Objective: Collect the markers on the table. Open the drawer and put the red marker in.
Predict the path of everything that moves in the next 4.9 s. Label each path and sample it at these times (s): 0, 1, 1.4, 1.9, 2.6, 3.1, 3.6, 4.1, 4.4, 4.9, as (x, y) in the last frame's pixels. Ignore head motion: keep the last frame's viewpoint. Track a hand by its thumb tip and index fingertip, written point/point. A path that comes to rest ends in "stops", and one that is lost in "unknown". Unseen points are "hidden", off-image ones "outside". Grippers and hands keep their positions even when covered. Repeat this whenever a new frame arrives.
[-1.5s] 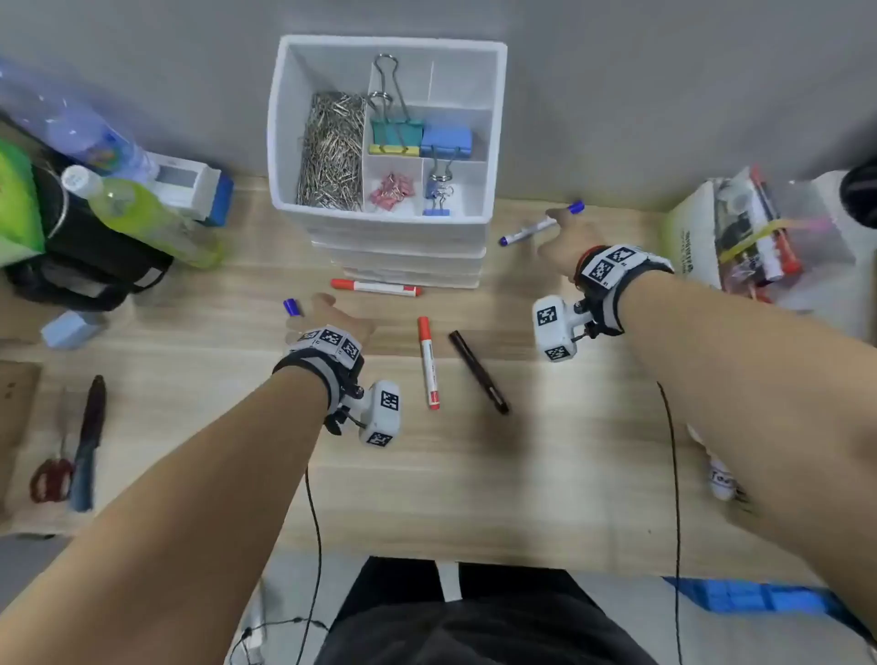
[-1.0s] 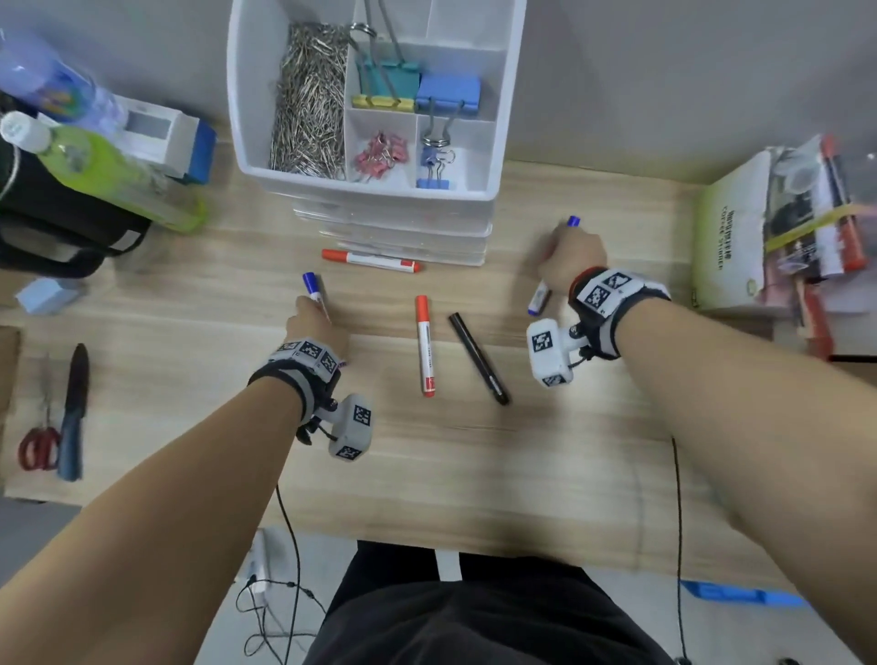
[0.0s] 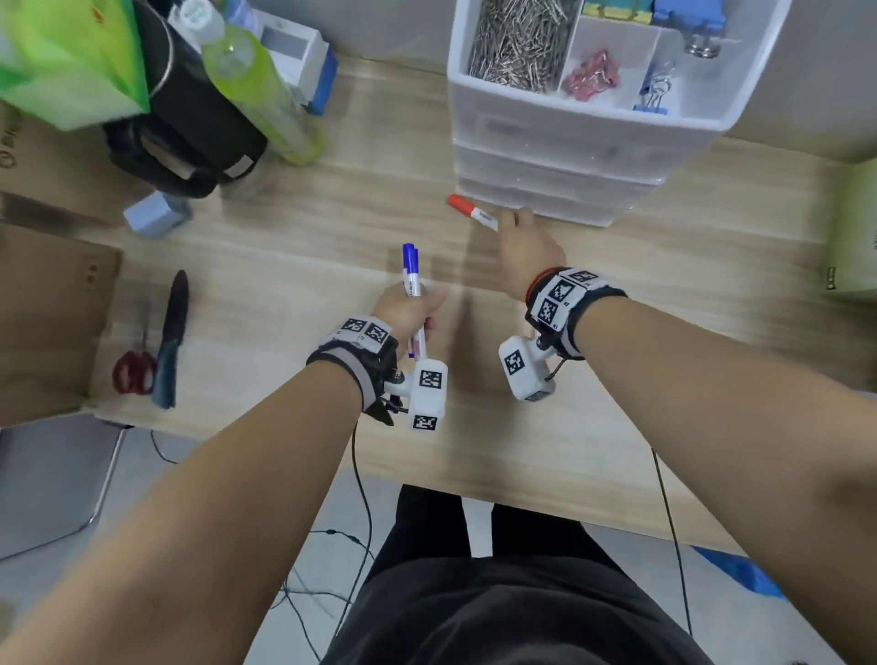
blue-capped white marker: (411, 295) (464, 304) (485, 282) (485, 270) (465, 286) (439, 254) (386, 110) (406, 123) (408, 126) (397, 131)
blue-capped white marker: (417, 296) (472, 306) (501, 281) (491, 270) (477, 283) (444, 253) (397, 113) (417, 125) (418, 127) (413, 136)
red-capped white marker: (489, 221) (473, 307) (494, 294) (497, 280) (519, 237) (567, 239) (562, 223) (557, 259) (586, 198) (587, 249)
red-capped white marker: (549, 311) (560, 317) (534, 293) (509, 268) (534, 241) (578, 242) (572, 232) (569, 262) (596, 198) (593, 243)
black marker: hidden hidden (527, 340) (519, 311) (497, 292) (456, 258) (410, 122) (425, 133) stops
clear plastic drawer: (569, 148) (569, 148) (569, 148) (569, 148) (569, 148) (569, 148) (569, 148) (565, 163) (557, 168) (547, 208)
left hand: (444, 291)/(425, 302) (500, 299)/(497, 300) (518, 256)/(538, 278) (523, 221)/(535, 269) (519, 314)/(498, 313) (478, 254)/(476, 256) (463, 50)/(439, 108) (479, 133)/(446, 142) (465, 153)/(449, 148) (461, 171)/(442, 167)
right hand: (517, 260)/(506, 225) (554, 319)/(570, 295) (501, 277)/(523, 260) (482, 286)/(486, 260) (528, 205)/(521, 221) (568, 200)/(567, 209) (562, 165)/(577, 174) (520, 228)/(525, 242) (558, 212)/(560, 188) (545, 279)/(572, 266)

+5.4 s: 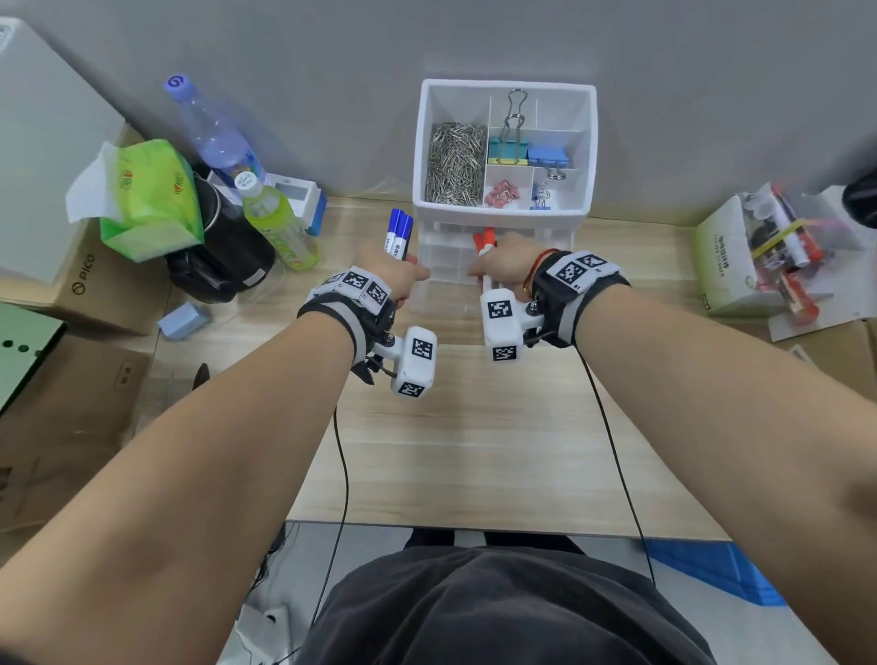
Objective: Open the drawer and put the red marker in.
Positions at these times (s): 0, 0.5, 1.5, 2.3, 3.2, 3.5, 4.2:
blue-capped white marker: (388, 247) (389, 249) (386, 233) (389, 216) (392, 208) (396, 210) (390, 227)
blue-capped white marker: (397, 250) (397, 251) (397, 234) (400, 218) (404, 212) (406, 213) (400, 230)
red-capped white marker: (485, 271) (432, 262) (432, 262) hidden hidden hidden hidden
red-capped white marker: (495, 270) (444, 262) (444, 262) hidden hidden hidden hidden
clear plastic drawer: (493, 261) (493, 261) (496, 267) (499, 243) (499, 237) stops
left hand: (427, 269)/(414, 267) (434, 266)/(412, 269) (436, 240)/(413, 257) (428, 249)/(429, 243) (452, 233)/(432, 244) (437, 221)/(439, 237) (427, 243)/(417, 241)
right hand: (468, 270)/(482, 275) (459, 277)/(469, 263) (502, 312)/(517, 301) (508, 264)/(498, 256) (560, 241)/(576, 240) (557, 237)/(578, 225) (520, 289)/(525, 297)

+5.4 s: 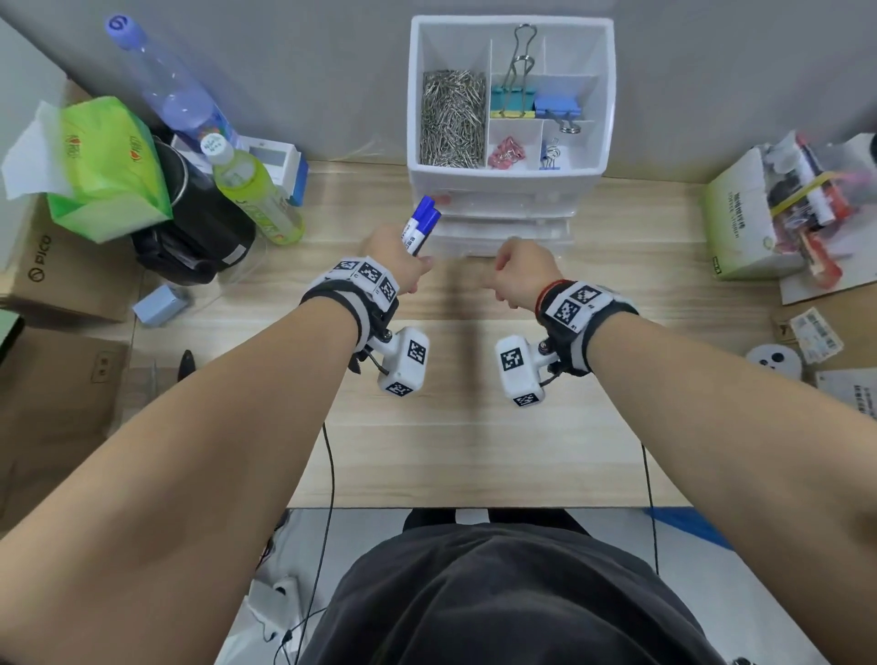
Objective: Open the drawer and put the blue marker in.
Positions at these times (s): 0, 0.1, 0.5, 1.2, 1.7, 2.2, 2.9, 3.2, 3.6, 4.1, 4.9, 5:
blue-capped white marker: (407, 234) (411, 243) (424, 254) (465, 267) (470, 275) (438, 246) (431, 247) (431, 247) (431, 247) (431, 247) hidden hidden
blue-capped white marker: (415, 240) (419, 248) (432, 257) (474, 270) (486, 271) (450, 248) (435, 248) (444, 247) (444, 247) (444, 247) hidden hidden
black marker: hidden hidden hidden hidden (406, 249) (403, 264) (396, 261) (395, 259) (398, 259) (385, 238) (395, 201) (398, 201)
clear plastic drawer: (493, 232) (495, 233) (492, 258) (492, 253) (492, 253) (492, 253) (492, 253) (492, 253) (488, 261) (490, 243) (494, 227) (495, 227)
left hand: (432, 258)/(421, 250) (433, 268)/(418, 261) (442, 278)/(426, 276) (490, 305)/(471, 295) (449, 269)/(416, 275) (443, 290)/(413, 282) (440, 301)/(399, 277) (438, 296)/(399, 274) (437, 298)/(400, 276) (425, 255)/(393, 250) (439, 219)/(409, 202) (438, 220)/(408, 202)
right hand: (488, 275)/(496, 269) (484, 266)/(499, 248) (505, 294)/(504, 290) (460, 232)/(473, 271) (468, 258)/(475, 269) (444, 247)/(448, 249) (445, 244)/(436, 236) (452, 246)/(444, 240) (489, 305)/(507, 320) (515, 271)/(521, 272) (550, 255)/(572, 234) (552, 240)/(571, 209)

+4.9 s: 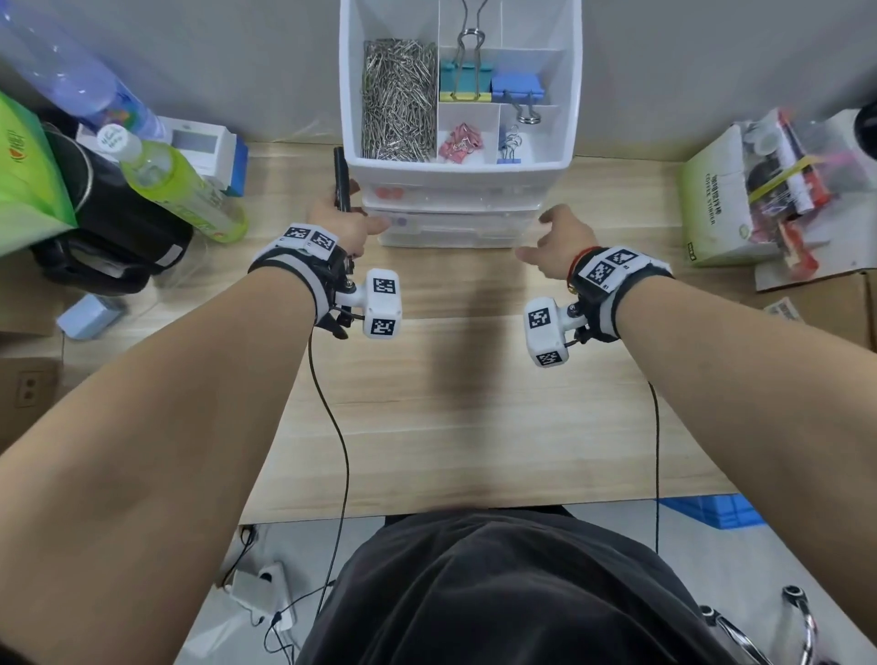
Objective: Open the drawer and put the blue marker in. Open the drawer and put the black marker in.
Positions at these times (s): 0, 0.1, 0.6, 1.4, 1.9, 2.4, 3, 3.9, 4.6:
black marker: (343, 195) (347, 193) (348, 189) (330, 297) (359, 286) (402, 294) (406, 284) (402, 266) (400, 268)
clear plastic drawer: (452, 240) (452, 240) (452, 240) (453, 243) (449, 255) (454, 278) (454, 275) stops
left hand: (392, 215)/(360, 195) (393, 216)/(359, 195) (389, 213)/(361, 195) (357, 294)/(355, 296) (379, 268)/(379, 289) (408, 283)/(411, 286) (408, 289)/(412, 286) (404, 275)/(398, 259) (405, 274)/(408, 265)
right hand: (516, 250)/(540, 224) (518, 234)/(539, 198) (513, 229)/(535, 211) (431, 255)/(431, 266) (438, 280)/(446, 255) (459, 314)/(458, 311) (455, 299)/(455, 298) (450, 302)/(467, 298) (488, 269)/(494, 240)

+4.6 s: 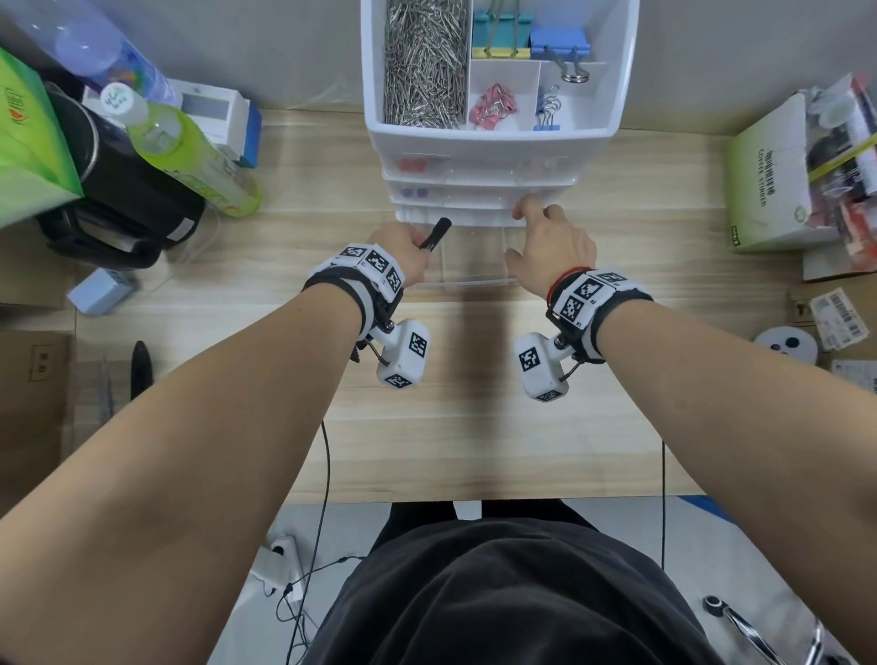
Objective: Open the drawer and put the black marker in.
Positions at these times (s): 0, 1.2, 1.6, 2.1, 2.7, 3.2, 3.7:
black marker: (426, 247) (427, 243) (399, 244) (413, 229) (413, 229) hidden hidden
clear plastic drawer: (473, 252) (474, 258) (474, 258) (472, 257) (470, 229) (474, 220) (474, 218)
left hand: (426, 254)/(429, 245) (406, 242)/(405, 238) (388, 273)/(400, 262) (427, 270)/(403, 271) (427, 231)/(385, 202) (409, 214)/(394, 186) (409, 210)/(390, 193)
right hand: (515, 250)/(522, 219) (431, 257)/(440, 266) (418, 264)/(415, 254) (491, 296)/(509, 316) (512, 255)/(518, 242) (552, 236)/(568, 205) (546, 215)/(556, 197)

